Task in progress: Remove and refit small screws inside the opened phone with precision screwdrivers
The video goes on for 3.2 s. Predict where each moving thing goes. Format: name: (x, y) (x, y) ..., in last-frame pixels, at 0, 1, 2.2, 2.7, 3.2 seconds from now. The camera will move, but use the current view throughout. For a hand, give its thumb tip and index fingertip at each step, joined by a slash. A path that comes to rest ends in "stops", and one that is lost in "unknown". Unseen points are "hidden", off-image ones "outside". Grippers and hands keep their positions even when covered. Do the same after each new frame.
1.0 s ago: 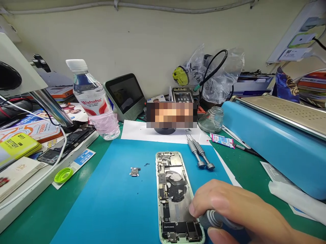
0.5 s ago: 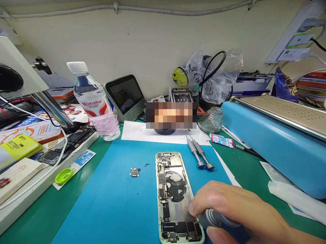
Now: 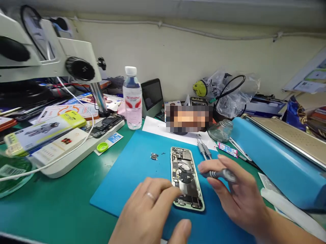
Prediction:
gray precision screwdriver: (220, 175) (160, 155) (197, 207) (194, 209) (194, 206)
small silver metal cover plate: (154, 157) hidden (178, 181) (175, 184) (175, 185)
left hand: (179, 216)/(180, 196) (158, 187)/(162, 191) unknown
right hand: (214, 179)/(221, 156) (155, 158)/(155, 152) (193, 193)/(178, 187) (189, 193)/(181, 194) (189, 188)/(178, 188)

